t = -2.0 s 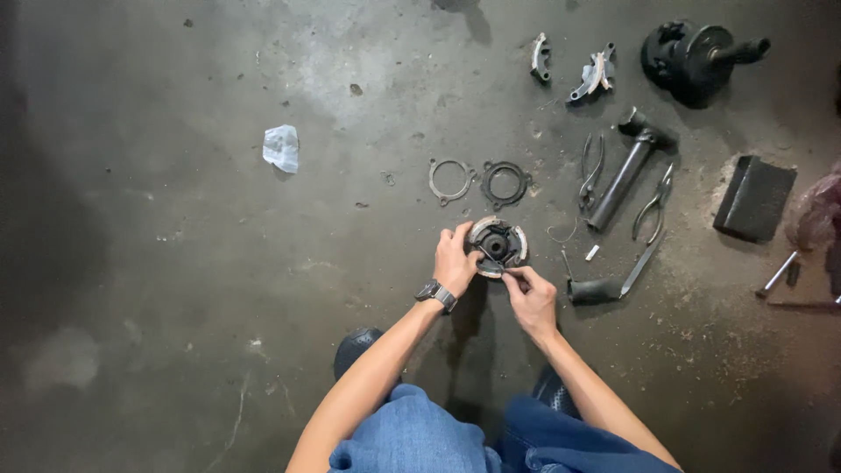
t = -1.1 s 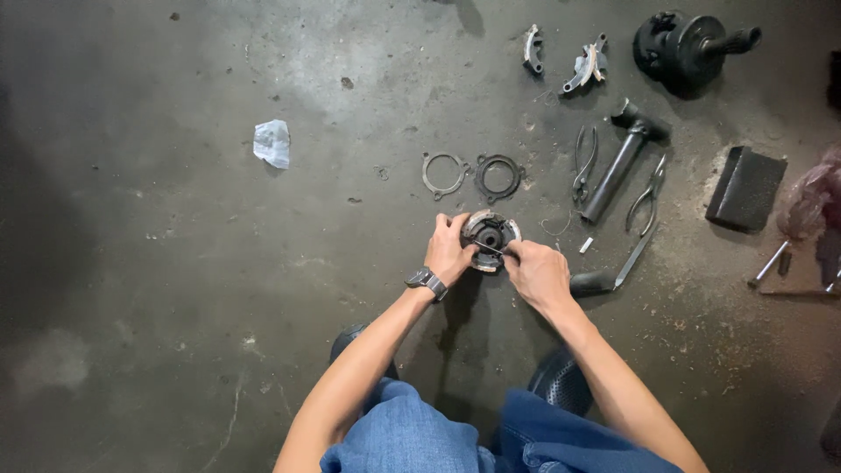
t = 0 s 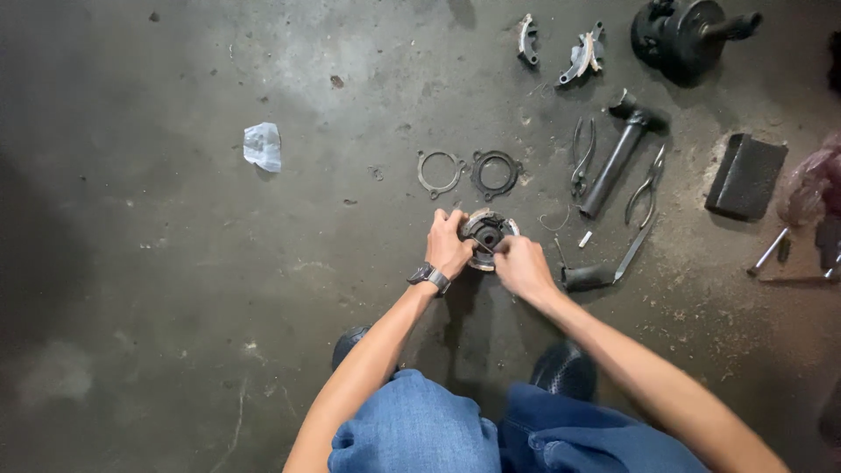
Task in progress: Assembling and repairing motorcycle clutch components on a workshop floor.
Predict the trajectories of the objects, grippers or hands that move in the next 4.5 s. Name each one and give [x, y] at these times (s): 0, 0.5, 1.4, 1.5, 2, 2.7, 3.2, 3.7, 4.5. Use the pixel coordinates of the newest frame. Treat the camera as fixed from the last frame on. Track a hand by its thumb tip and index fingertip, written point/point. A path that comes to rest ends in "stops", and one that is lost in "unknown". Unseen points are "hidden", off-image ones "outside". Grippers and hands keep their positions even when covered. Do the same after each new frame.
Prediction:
thin metal spring hook: [484, 246] [487, 242] [494, 233] [493, 231] hidden hidden hidden hidden hidden
left hand: [470, 241]/[464, 218] [466, 240]/[463, 222] [475, 259]/[451, 233] [474, 259]/[454, 233] [471, 250]/[460, 198] [469, 260]/[464, 198] stops
right hand: [502, 251]/[500, 248] [482, 233]/[486, 232] [508, 233]/[515, 230] [504, 232]/[512, 228] [493, 234]/[502, 235] [496, 224]/[496, 221] [488, 198]/[482, 194] [490, 218]/[491, 215] [515, 211]/[516, 206]

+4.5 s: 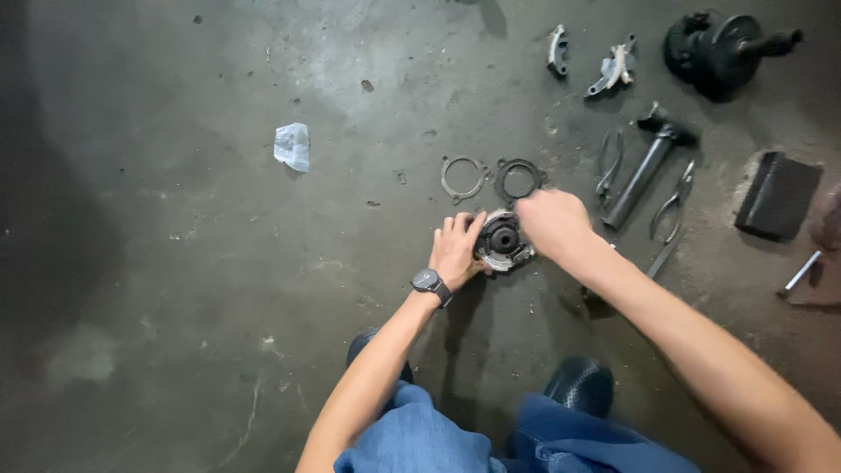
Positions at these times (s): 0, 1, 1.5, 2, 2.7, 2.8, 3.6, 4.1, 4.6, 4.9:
round clutch shoe assembly: [505, 239] [506, 245] [507, 249] [497, 264] [491, 248] [491, 248] [493, 244] [492, 238] [484, 248] [484, 240]
thin metal spring hook: hidden [498, 264] [498, 262] [525, 262] [573, 261] stops
dark metal pliers: [610, 166] [610, 166] [610, 166] [610, 166] [613, 187] [607, 189] [542, 276] [540, 256] [546, 253] [532, 263]
left hand: [488, 271]/[483, 211] [485, 250]/[481, 218] [486, 249]/[482, 224] [484, 244]/[478, 226] [459, 253]/[451, 231] [460, 263]/[446, 234] [504, 273]/[479, 214] [499, 272]/[481, 211] [475, 258]/[494, 216] [496, 262]/[471, 212]
right hand: [531, 226]/[533, 222] [507, 274]/[506, 273] [510, 271]/[508, 271] [494, 250]/[499, 248] [603, 192]/[623, 201] [588, 196]/[614, 203] [538, 256]/[533, 247] [541, 238]/[535, 229] [548, 237]/[542, 224] [532, 244]/[521, 230]

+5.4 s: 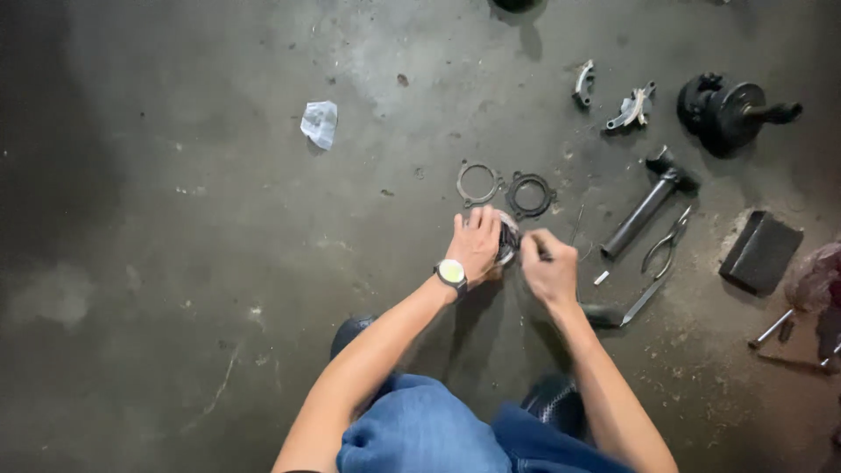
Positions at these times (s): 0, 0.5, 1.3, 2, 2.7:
dark metal pliers: [536, 247] [561, 237] [583, 196] [609, 210] [609, 210]
silver three-tab ring plate: [477, 183] [477, 183] [477, 183] [472, 194] [504, 171]
black three-tab ring plate: [530, 196] [530, 196] [530, 196] [527, 202] [506, 171]
left hand: [494, 257]/[489, 208] [498, 256]/[484, 201] [475, 265]/[462, 228] [459, 184]/[446, 181] [497, 172]/[494, 161]
right hand: [527, 234]/[523, 229] [552, 223]/[545, 212] [564, 189]/[583, 178] [541, 193]/[552, 182] [549, 176]/[552, 172]

